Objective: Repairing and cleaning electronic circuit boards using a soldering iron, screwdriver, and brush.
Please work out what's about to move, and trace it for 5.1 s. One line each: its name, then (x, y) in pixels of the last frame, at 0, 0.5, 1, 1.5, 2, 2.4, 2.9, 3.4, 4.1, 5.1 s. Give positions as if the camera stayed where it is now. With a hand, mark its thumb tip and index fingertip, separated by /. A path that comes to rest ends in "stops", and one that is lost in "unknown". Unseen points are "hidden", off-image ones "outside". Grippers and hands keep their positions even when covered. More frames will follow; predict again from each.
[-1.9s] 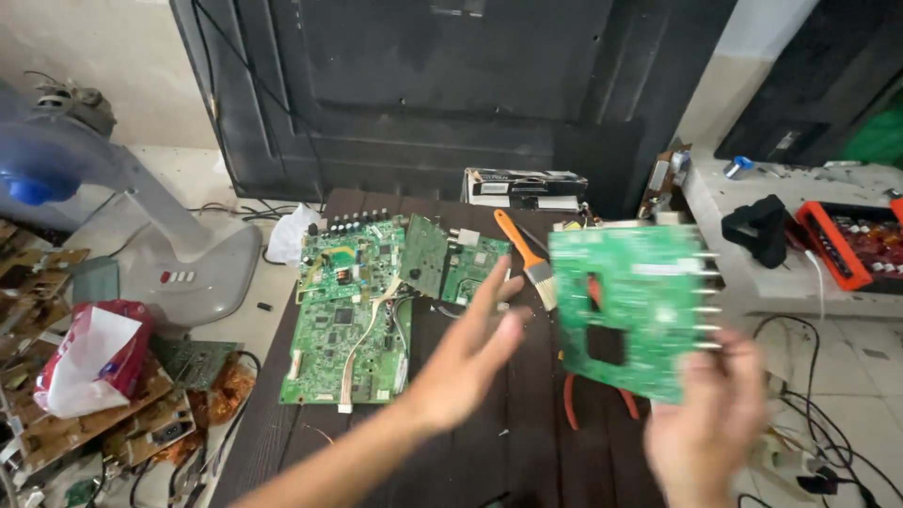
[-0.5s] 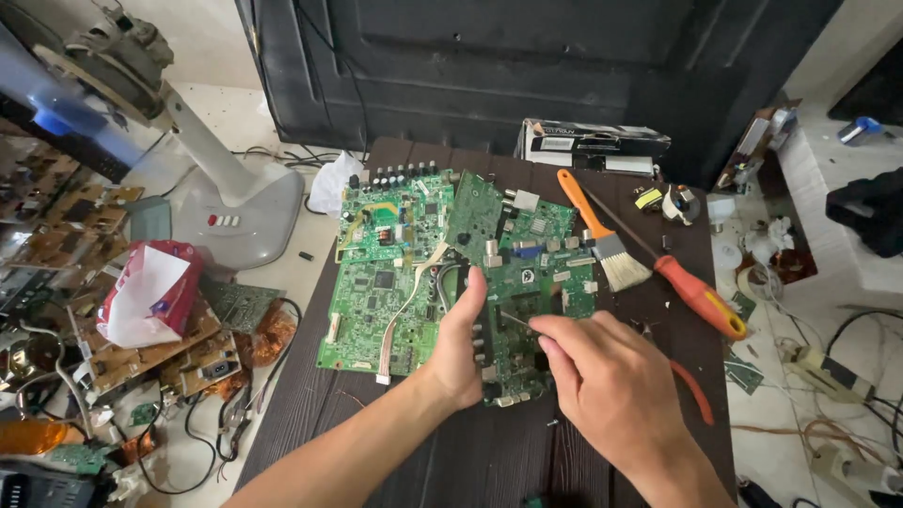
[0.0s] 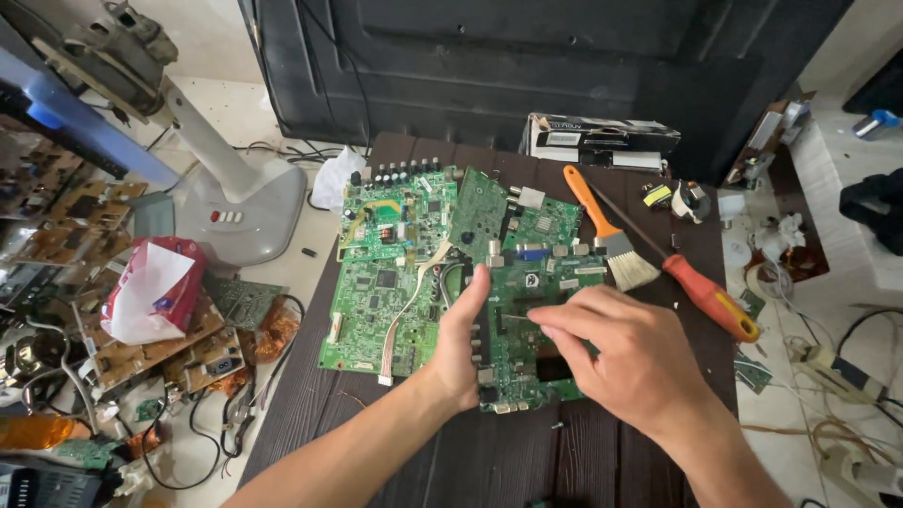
small green-handled screwdriver: (547, 325) (545, 326) (550, 330) (548, 338) (550, 338) (554, 337) (552, 345) (549, 343) (565, 350) (542, 352)
left hand: (474, 269)/(539, 279) (477, 271)/(541, 284) (474, 268)/(541, 278) (477, 269)/(545, 286) (477, 271)/(547, 288) (455, 260)/(534, 277) (469, 265)/(540, 281) (473, 266)/(538, 277) (479, 266)/(538, 275) (511, 295)/(531, 286)
right hand: (554, 327)/(537, 317) (548, 339)/(541, 328) (562, 333)/(547, 326) (555, 347)/(544, 337) (556, 351)/(545, 340) (580, 345)/(556, 331) (575, 355)/(554, 343) (574, 350)/(556, 334) (575, 365)/(563, 339) (548, 371)/(548, 357)

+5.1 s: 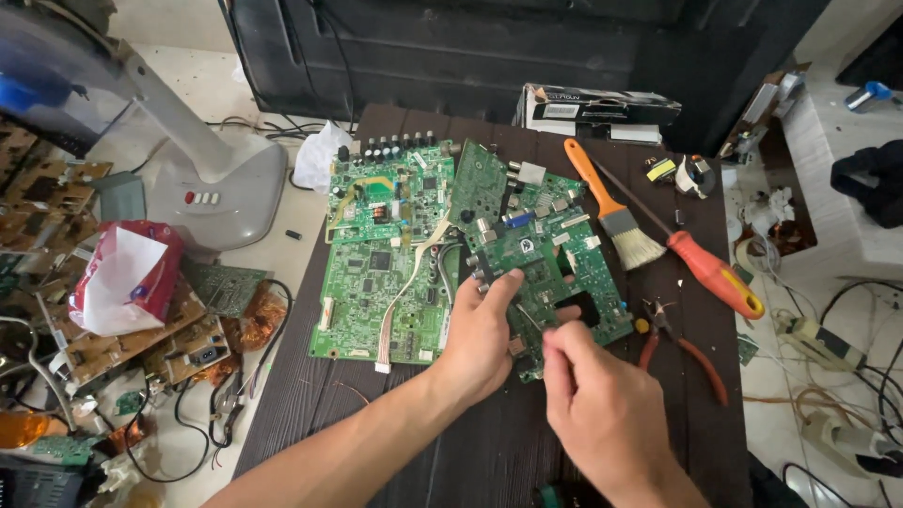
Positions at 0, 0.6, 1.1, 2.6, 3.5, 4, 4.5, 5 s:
green circuit board with cutouts and blue VGA port: (550, 286) (552, 285) (545, 287) (558, 320) (574, 310) (583, 309) (599, 298) (595, 297)
small green-handled screwdriver: (547, 336) (544, 337) (548, 333) (577, 304) (657, 271) hidden hidden hidden
left hand: (513, 277)/(533, 267) (514, 280)/(543, 274) (492, 258)/(530, 274) (508, 232)/(521, 267) (486, 248)/(552, 270) (475, 254)/(562, 259) (530, 302)/(544, 267) (531, 292)/(544, 269)
right hand: (554, 355)/(554, 341) (555, 359)/(548, 341) (557, 350)/(552, 339) (548, 304)/(543, 308) (645, 271)/(644, 269) (688, 299)/(668, 278) (656, 297)/(654, 293) (656, 300)/(655, 289)

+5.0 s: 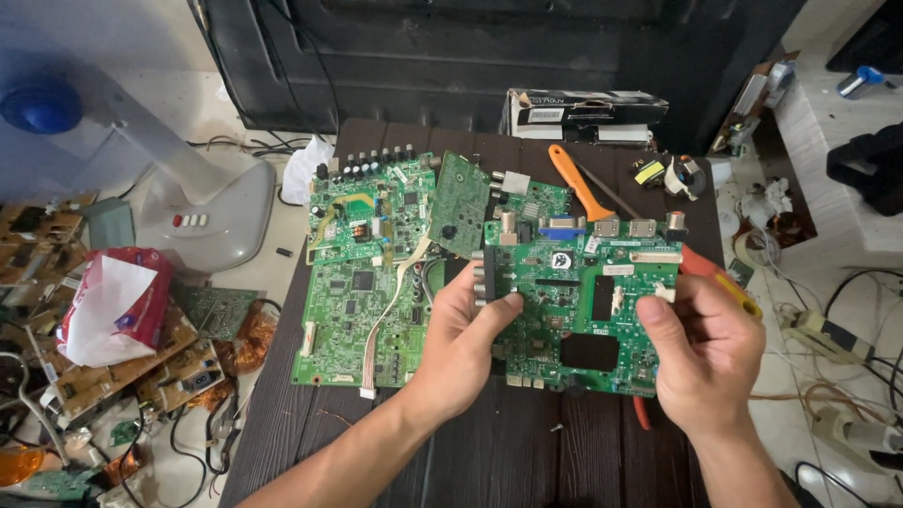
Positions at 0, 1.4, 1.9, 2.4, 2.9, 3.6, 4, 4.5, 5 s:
green circuit board with cutouts and blue VGA port: (581, 308) (586, 306) (585, 306) (555, 288) (545, 276) (565, 280) (567, 302) (541, 269) (524, 230)
small green-handled screwdriver: hidden hidden hidden (710, 338) (566, 340) (598, 344) (603, 330) (597, 333) (566, 332)
left hand: (515, 305)/(526, 281) (524, 325)/(532, 282) (525, 323)/(534, 288) (485, 267)/(524, 249) (471, 263)/(515, 241) (510, 290)/(510, 255) (503, 280)/(540, 255) (480, 261)/(511, 219) (475, 256)/(485, 205)
right hand: (643, 308)/(643, 296) (646, 305)/(646, 282) (645, 304)/(643, 289) (710, 316)/(738, 289) (557, 376)/(578, 270) (555, 379)/(565, 304) (574, 360)/(566, 303) (587, 342)/(580, 314) (571, 344)/(553, 327)

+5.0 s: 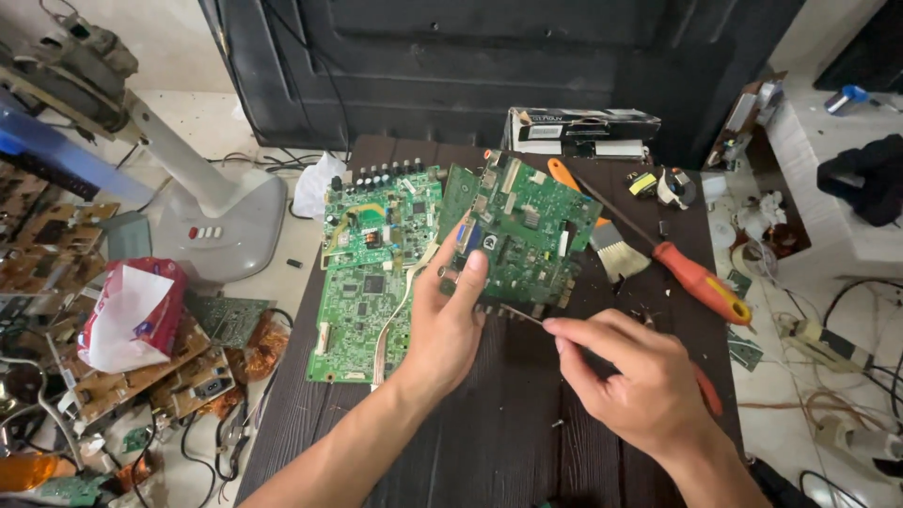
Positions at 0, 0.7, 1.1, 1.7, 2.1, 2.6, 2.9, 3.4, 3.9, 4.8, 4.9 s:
green circuit board with cutouts and blue VGA port: (525, 237) (542, 238) (564, 243) (546, 249) (524, 229) (529, 243) (532, 249) (527, 238) (535, 242) (514, 212) (515, 210)
small green-handled screwdriver: (564, 332) (576, 352) (601, 321) (582, 340) (595, 333) (596, 328) (590, 325) (592, 328) (581, 321) (664, 327) (676, 309)
left hand: (480, 260)/(489, 214) (505, 305)/(509, 227) (502, 313)/(512, 252) (519, 324)/(524, 299) (524, 301)/(524, 279) (525, 304)/(529, 272) (530, 307)/(532, 263) (529, 305)/(530, 268) (531, 310)/(533, 271) (533, 298)/(539, 268) (539, 302)/(534, 250)
right hand: (570, 344)/(552, 327) (576, 362)/(560, 374) (596, 336)/(578, 310) (580, 343)/(566, 355) (589, 336)/(575, 343) (590, 335)/(574, 331) (585, 333)/(568, 333) (586, 333)/(567, 331) (584, 348)/(573, 312) (636, 328)/(615, 314) (661, 326)/(652, 285)

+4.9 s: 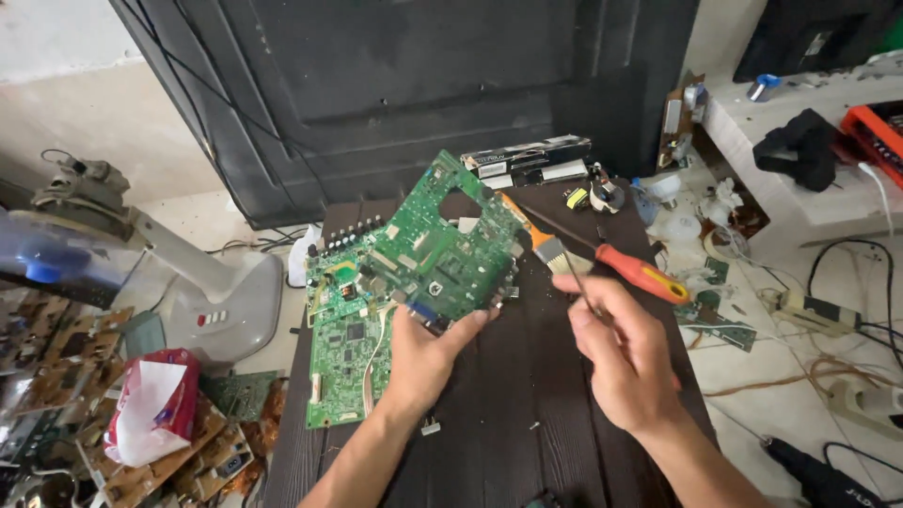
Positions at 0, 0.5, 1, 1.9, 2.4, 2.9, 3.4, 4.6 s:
green circuit board with cutouts and blue VGA port: (444, 247) (451, 264) (480, 296) (481, 278) (481, 277) (481, 277) (478, 277) (474, 274)
small green-handled screwdriver: (590, 303) (532, 233) (530, 257) (535, 273) (534, 266) (531, 277) (521, 290) (516, 295)
left hand: (481, 321)/(468, 277) (451, 301)/(448, 263) (443, 292)/(461, 300) (448, 264)/(445, 279) (443, 258)/(441, 274) (446, 262)/(442, 281) stops
right hand: (581, 320)/(567, 287) (510, 279)/(523, 178) (498, 269)/(487, 275) (488, 293)/(502, 286) (495, 285)/(509, 287) (489, 291)/(505, 287) (481, 294)/(492, 294) (479, 303)/(490, 303)

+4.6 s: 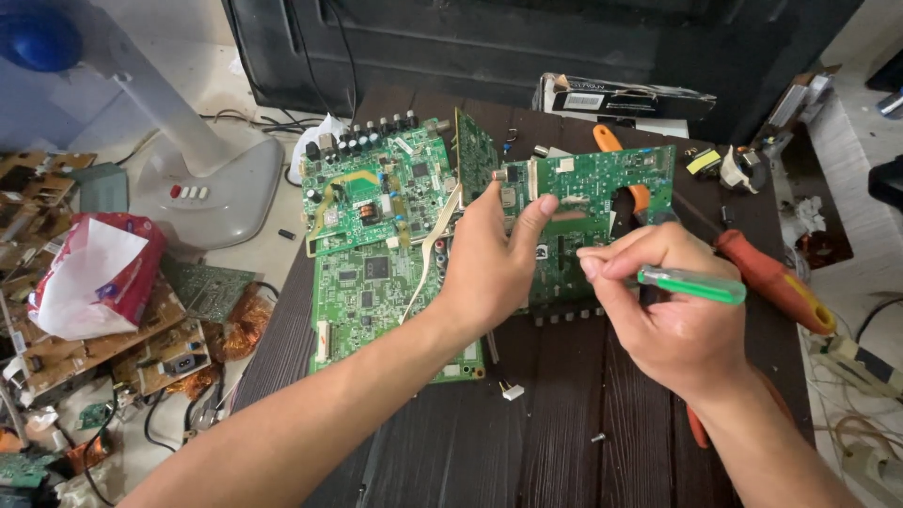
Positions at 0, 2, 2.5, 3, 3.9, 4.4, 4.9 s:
green circuit board with cutouts and blue VGA port: (586, 229) (585, 228) (592, 234) (590, 233) (601, 223) (603, 222) (609, 226)
small green-handled screwdriver: (660, 277) hidden hidden hidden outside stops
red-handled cutting pliers: (720, 384) (720, 384) (720, 384) (720, 384) (706, 363) (689, 387) (690, 381)
left hand: (546, 200)/(522, 228) (559, 211)/(522, 192) (564, 224)/(546, 203) (561, 222)/(545, 215) (572, 211)/(542, 227) (573, 213)/(550, 226) (582, 226)/(577, 220)

